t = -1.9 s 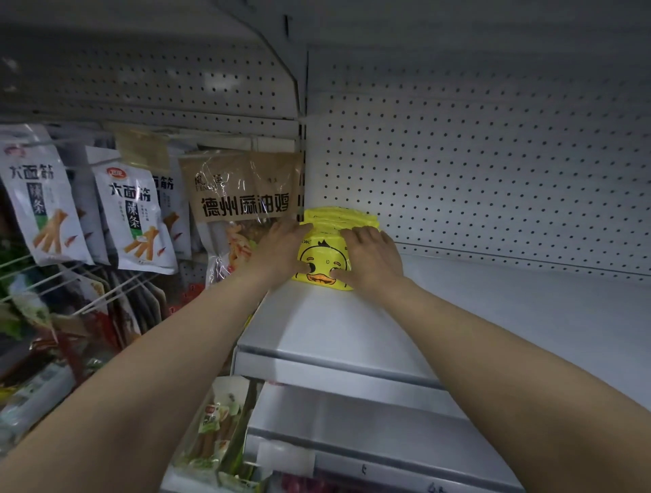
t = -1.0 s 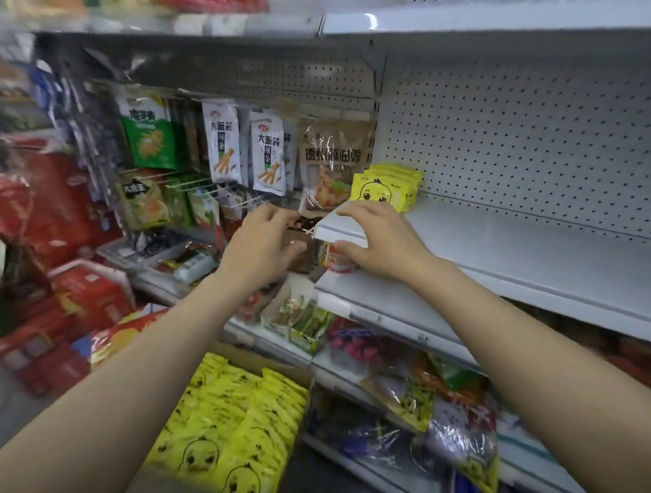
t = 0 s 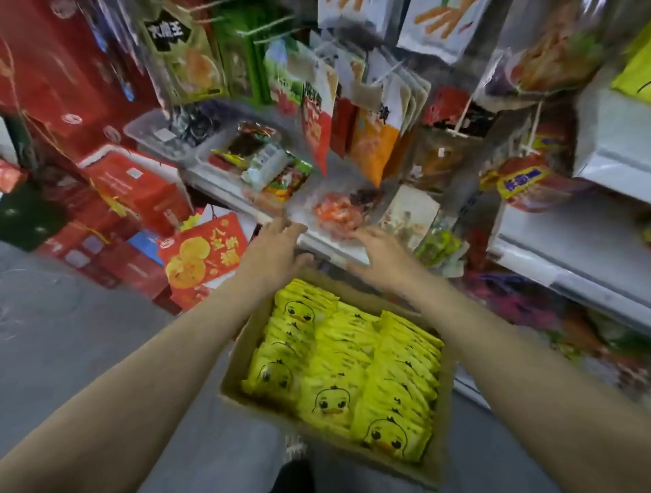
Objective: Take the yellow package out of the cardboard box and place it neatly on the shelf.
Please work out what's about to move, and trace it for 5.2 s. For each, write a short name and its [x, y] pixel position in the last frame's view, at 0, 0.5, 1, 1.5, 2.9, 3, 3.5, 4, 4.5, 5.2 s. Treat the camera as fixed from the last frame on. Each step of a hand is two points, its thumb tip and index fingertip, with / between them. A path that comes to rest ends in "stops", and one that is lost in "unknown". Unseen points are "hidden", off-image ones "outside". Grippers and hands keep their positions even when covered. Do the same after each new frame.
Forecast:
yellow duck package: hidden hidden hidden [294, 331] outside outside outside outside outside outside
yellow duck package: hidden hidden hidden [295, 308] outside outside outside outside outside outside
left hand: [310, 257]/[303, 229] [308, 313]/[304, 295] [293, 319]/[288, 300] [290, 333]/[284, 334] outside outside outside outside outside outside
right hand: [343, 266]/[348, 237] [340, 331]/[347, 317] [312, 305]/[317, 297] [306, 309]/[311, 302] outside outside outside outside outside outside

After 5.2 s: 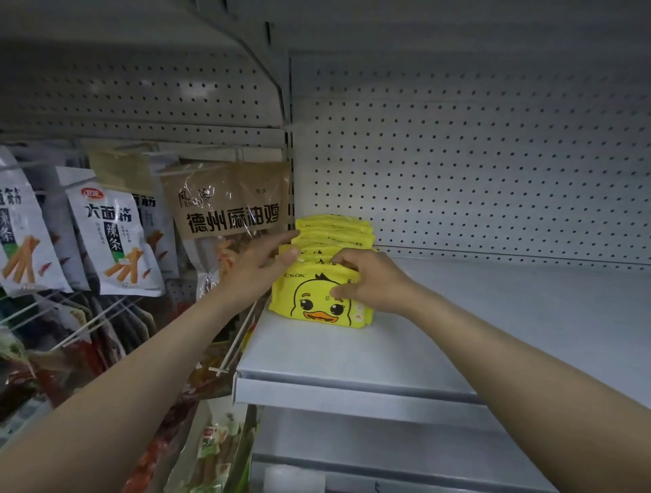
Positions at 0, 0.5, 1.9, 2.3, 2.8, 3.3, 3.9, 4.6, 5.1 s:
left hand: [297, 247]/[299, 230] [315, 314]/[313, 252] outside outside outside outside outside outside outside
right hand: [329, 295]/[328, 268] [320, 318]/[321, 259] outside outside outside outside outside outside outside

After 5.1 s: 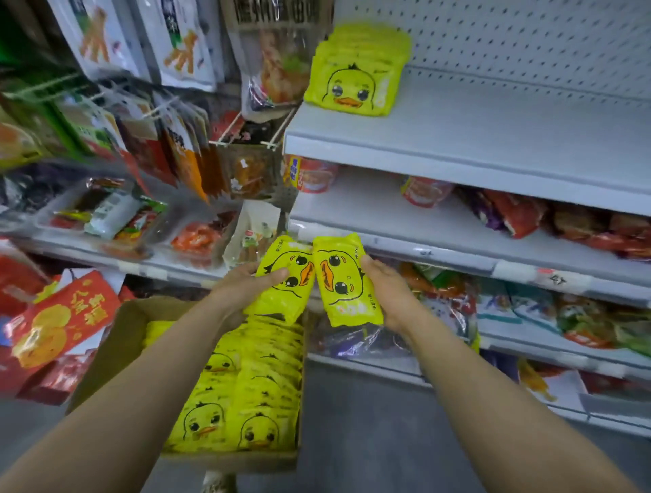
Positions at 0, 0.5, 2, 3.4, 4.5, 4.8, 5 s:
yellow duck package: [286, 278] [409, 182] [443, 67] [438, 38] hidden hidden hidden
yellow duck package: [345, 280] [504, 169] [547, 28] [447, 65] stops
left hand: [290, 271]/[285, 271] [412, 195]/[403, 182] [435, 61]/[451, 38] [421, 62]/[410, 44] [426, 53]/[417, 12] [431, 77]/[405, 32] [382, 116]/[353, 70]
right hand: [354, 254]/[349, 264] [498, 185]/[483, 168] [542, 41]/[550, 30] [447, 74]/[449, 48] [475, 28]/outside [475, 75]/[471, 24] [430, 118]/[422, 63]

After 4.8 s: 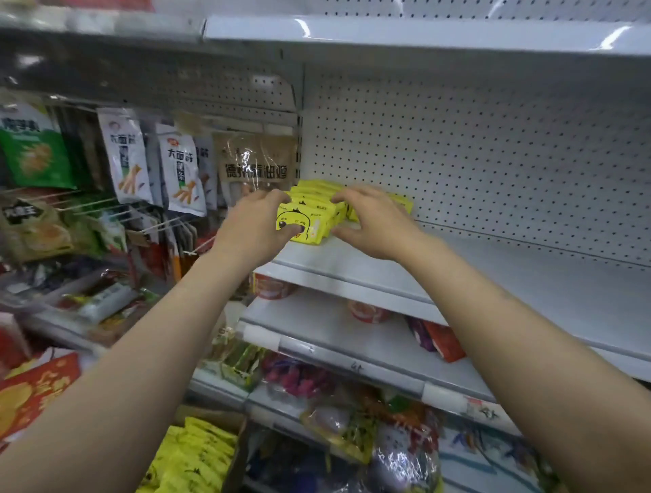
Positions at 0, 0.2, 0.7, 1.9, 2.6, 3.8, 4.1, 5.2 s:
yellow duck package: hidden hidden hidden outside outside [333, 299] [371, 261] [378, 218]
yellow duck package: hidden hidden hidden outside [130, 471] [410, 246] [447, 212] [447, 192]
left hand: [300, 227]/[287, 199] [243, 251]/[231, 222] [79, 283]/[68, 256] outside outside [325, 303]/[323, 293] [368, 260]/[367, 249] [372, 217]/[378, 197]
right hand: [332, 228]/[333, 197] [282, 255]/[283, 220] [102, 277]/[108, 244] outside/[129, 488] [121, 462]/[134, 458] [405, 253]/[410, 246] [443, 217]/[447, 211] [444, 193]/[453, 187]

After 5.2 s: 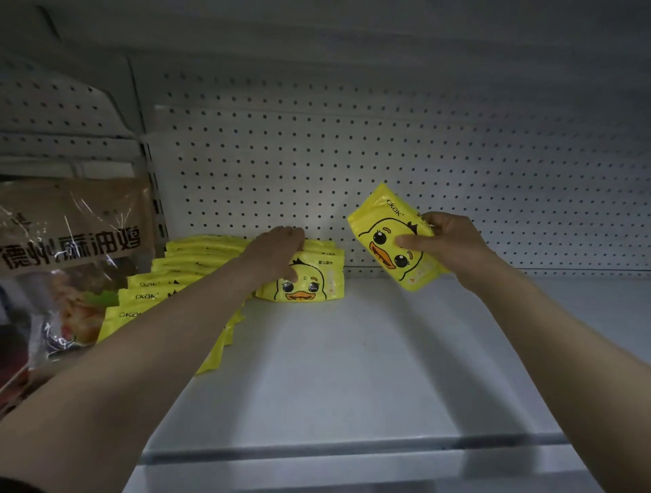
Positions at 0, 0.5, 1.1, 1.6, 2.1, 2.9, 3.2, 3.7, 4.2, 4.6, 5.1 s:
yellow duck package: [302, 276] [270, 272] [270, 272] hidden hidden hidden hidden hidden hidden hidden hidden
yellow duck package: [395, 237] [322, 286] [307, 286] [305, 289] [303, 302] stops
left hand: [295, 282]/[297, 249] [264, 283]/[248, 267] [263, 289]/[247, 270] [264, 285]/[243, 269] [167, 385]/[125, 333] unknown
right hand: [397, 242]/[405, 231] [319, 290]/[321, 264] [305, 294]/[303, 253] [303, 289]/[307, 253] [246, 336]/[247, 274] outside outside outside outside outside outside

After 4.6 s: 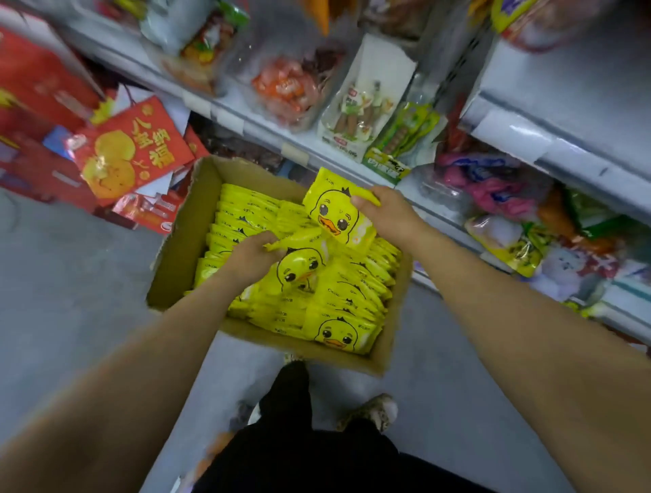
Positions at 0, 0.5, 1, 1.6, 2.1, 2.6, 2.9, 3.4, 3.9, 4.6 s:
yellow duck package: [298, 262] [593, 289] outside outside outside outside hidden hidden hidden hidden
yellow duck package: [341, 210] outside hidden hidden hidden outside outside outside stops
left hand: [285, 248]/[282, 249] [567, 289]/[554, 260] outside outside outside outside outside outside unknown
right hand: [354, 195]/[363, 196] outside unknown

